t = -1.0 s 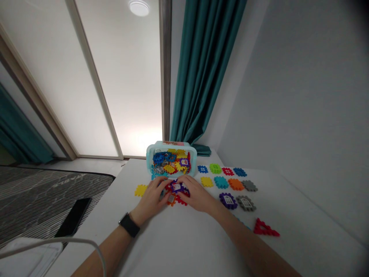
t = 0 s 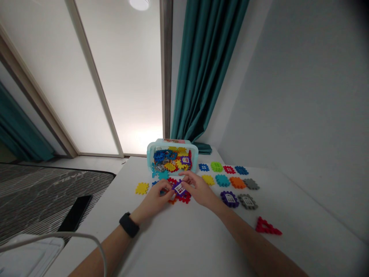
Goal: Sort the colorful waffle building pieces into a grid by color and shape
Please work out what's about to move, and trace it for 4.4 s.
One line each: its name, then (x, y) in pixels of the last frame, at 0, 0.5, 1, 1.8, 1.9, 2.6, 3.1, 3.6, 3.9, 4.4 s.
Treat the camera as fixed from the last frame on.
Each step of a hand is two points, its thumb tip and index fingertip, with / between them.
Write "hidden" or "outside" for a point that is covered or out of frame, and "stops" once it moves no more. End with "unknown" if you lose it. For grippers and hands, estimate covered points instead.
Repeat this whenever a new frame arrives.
purple waffle piece with white window: (180, 189) (181, 190) (176, 183) (177, 187) (176, 186) (175, 186) (175, 185) (183, 187) (201, 188) (231, 192)
left hand: (174, 191)/(171, 195) (173, 191)/(173, 195) (172, 186)/(171, 189) (172, 194)/(172, 181) (172, 193)/(171, 180) (171, 193)/(170, 180) (171, 193)/(170, 179) (180, 195)/(178, 182) (195, 197)/(193, 183) (222, 202)/(222, 188)
right hand: (182, 183)/(177, 178) (180, 184)/(179, 184) (182, 183)/(179, 178) (181, 184)/(178, 182) (181, 186)/(177, 181) (181, 191)/(174, 185) (181, 191)/(175, 185) (189, 193)/(183, 187) (205, 195)/(199, 188) (235, 200)/(228, 193)

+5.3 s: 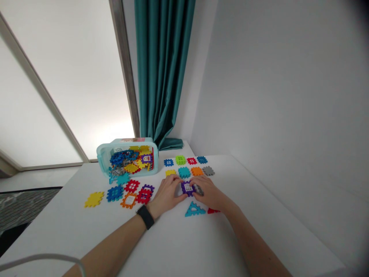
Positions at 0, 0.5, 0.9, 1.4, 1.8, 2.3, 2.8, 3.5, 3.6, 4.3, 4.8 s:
left hand: (186, 196)/(185, 184) (186, 197)/(183, 186) (186, 197)/(183, 187) (186, 197)/(182, 181) (173, 193)/(176, 183) (130, 196)/(133, 191) (124, 208)/(132, 198) (127, 210)/(123, 207) (127, 210)/(125, 204) stops
right hand: (196, 193)/(190, 188) (195, 193)/(190, 190) (196, 193)/(190, 189) (195, 192)/(190, 185) (190, 187)/(184, 182) (169, 183)/(163, 182) (143, 197)/(139, 194) (142, 204)/(137, 198) (142, 204)/(137, 198) (139, 202)/(131, 202) (137, 204)/(130, 205)

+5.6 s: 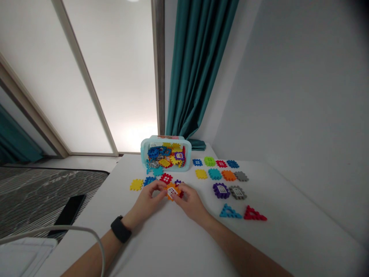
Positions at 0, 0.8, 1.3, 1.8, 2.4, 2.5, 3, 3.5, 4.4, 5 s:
left hand: (167, 191)/(167, 189) (170, 198)/(169, 185) (166, 194)/(165, 180) (166, 194)/(167, 180) (168, 195)/(169, 187) (167, 194)/(170, 183) (168, 199)/(169, 183) (166, 195)/(168, 182) (164, 185)/(166, 176) (171, 197)/(170, 184)
right hand: (172, 194)/(173, 198) (171, 194)/(169, 192) (175, 198)/(172, 186) (178, 195)/(174, 185) (178, 194)/(174, 193) (178, 191)/(175, 189) (178, 191)/(174, 185) (176, 197)/(170, 192) (179, 188)/(176, 175) (177, 196)/(171, 183)

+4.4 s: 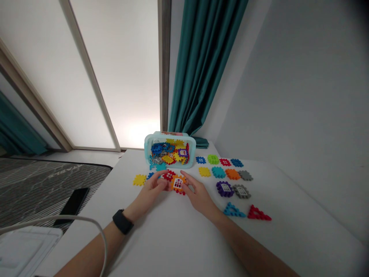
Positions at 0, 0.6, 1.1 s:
orange waffle piece with white window: (179, 183) (175, 187) (190, 187)
left hand: (167, 181)/(169, 172) (174, 193)/(173, 181) (189, 196)/(189, 183)
right hand: (183, 184)/(179, 172) (180, 192)/(174, 179) (196, 195)/(190, 187)

